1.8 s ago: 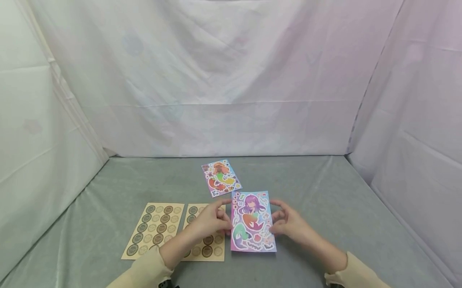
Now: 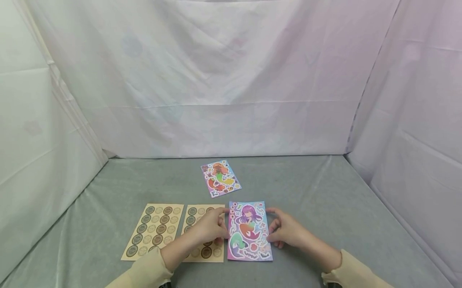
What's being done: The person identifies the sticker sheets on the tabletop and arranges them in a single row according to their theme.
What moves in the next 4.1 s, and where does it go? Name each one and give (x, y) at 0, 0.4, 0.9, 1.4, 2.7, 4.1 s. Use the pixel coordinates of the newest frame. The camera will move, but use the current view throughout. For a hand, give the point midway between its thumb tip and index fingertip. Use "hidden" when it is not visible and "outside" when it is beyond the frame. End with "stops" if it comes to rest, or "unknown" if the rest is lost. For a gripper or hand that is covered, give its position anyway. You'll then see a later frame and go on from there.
left hand: (231, 224) (231, 225) (233, 224) (233, 224) (225, 204) (215, 184)
right hand: (267, 226) (267, 225) (265, 226) (265, 225) (267, 211) (260, 189)

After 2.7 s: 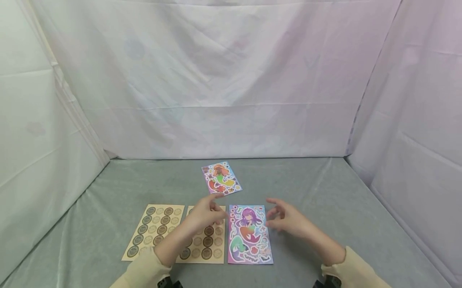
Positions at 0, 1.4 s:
left hand: (226, 205) (216, 185)
right hand: (267, 212) (260, 190)

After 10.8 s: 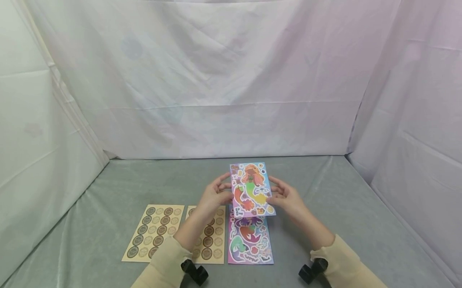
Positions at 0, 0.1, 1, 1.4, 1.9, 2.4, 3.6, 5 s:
orange-haired mermaid sticker sheet: (251, 189) (252, 189) (262, 195) (268, 200) (276, 205) (284, 213) (292, 220) (295, 229)
left hand: (232, 185) (232, 185) (242, 191) (247, 196) (255, 202) (264, 210) (272, 216) (275, 226)
right hand: (269, 189) (269, 189) (281, 195) (288, 197) (296, 202) (304, 209) (312, 215) (313, 223)

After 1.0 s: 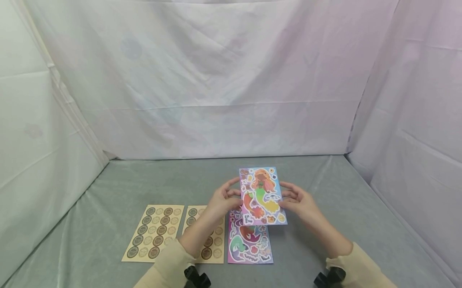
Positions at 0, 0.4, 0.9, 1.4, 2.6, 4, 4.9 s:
orange-haired mermaid sticker sheet: (261, 195) (268, 200) (276, 205) (284, 213) (291, 220) (294, 229) (294, 231)
left hand: (241, 191) (247, 196) (255, 202) (263, 210) (272, 216) (275, 225) (276, 228)
right hand: (281, 194) (288, 197) (296, 201) (304, 208) (311, 215) (313, 223) (311, 225)

